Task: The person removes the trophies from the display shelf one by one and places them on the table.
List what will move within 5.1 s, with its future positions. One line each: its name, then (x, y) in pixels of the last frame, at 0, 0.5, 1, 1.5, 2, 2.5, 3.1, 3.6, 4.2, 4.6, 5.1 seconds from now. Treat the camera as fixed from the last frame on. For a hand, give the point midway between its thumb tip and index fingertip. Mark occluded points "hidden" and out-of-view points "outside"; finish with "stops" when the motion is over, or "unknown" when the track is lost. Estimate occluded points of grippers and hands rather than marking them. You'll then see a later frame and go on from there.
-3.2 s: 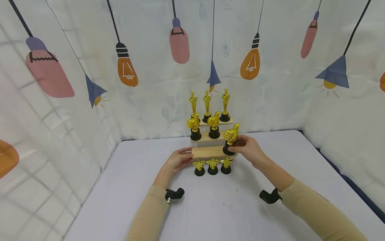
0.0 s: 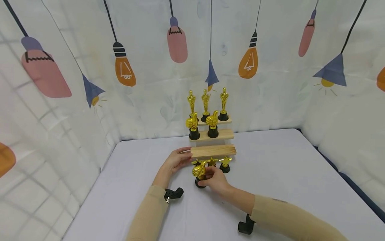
right hand: (195, 179) (194, 177) (195, 178) (201, 176) (210, 173) (217, 158) (219, 143) (217, 136) (215, 131) (214, 129) (212, 128)

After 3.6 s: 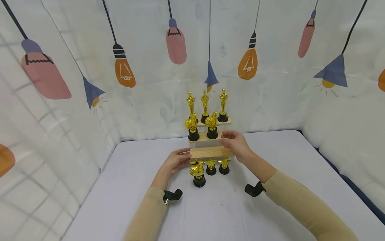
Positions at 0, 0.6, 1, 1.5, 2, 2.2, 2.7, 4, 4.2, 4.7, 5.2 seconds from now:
gold thumbs-up trophy: (212, 126) (212, 126) (212, 126) (212, 126) (212, 126) (211, 126) (211, 127) (214, 131) (215, 133) (217, 139) (218, 144)
right hand: (216, 137) (214, 132) (213, 130) (211, 129) (207, 129) (207, 128) (207, 129) (209, 135) (210, 137) (212, 142) (213, 149)

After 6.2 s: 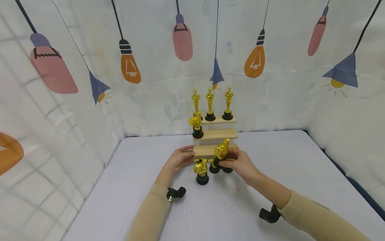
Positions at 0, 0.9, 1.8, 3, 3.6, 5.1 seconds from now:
gold thumbs-up trophy: (221, 155) (219, 165) (218, 169) (216, 171) stops
right hand: (215, 159) (214, 169) (213, 174) (213, 176) (218, 177) (218, 144)

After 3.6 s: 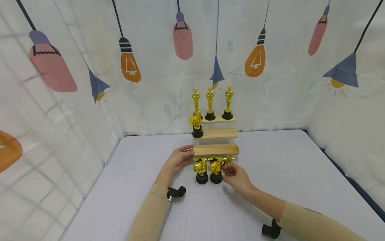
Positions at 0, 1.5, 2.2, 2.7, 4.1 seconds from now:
right hand: (218, 176) (218, 144) (208, 134) (201, 132) (192, 128)

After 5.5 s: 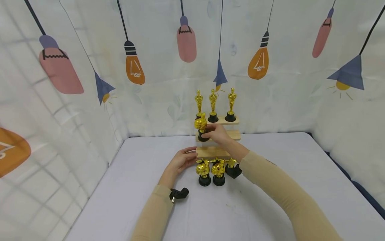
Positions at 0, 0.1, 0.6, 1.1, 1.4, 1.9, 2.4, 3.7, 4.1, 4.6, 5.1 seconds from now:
gold thumbs-up trophy: (202, 127) (203, 127) (208, 128) (213, 131) (217, 132) (221, 137) (225, 140) (236, 152) (236, 158) (236, 165) (234, 169)
right hand: (198, 131) (199, 131) (202, 133) (209, 136) (213, 137) (217, 142) (221, 146) (232, 158) (232, 164) (232, 172) (231, 176)

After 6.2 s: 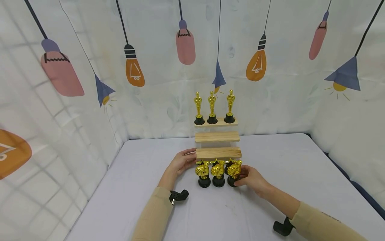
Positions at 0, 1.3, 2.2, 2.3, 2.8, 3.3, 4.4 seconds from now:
right hand: (231, 180) (242, 155) (239, 128) (238, 127) (234, 121) (233, 116) (227, 114)

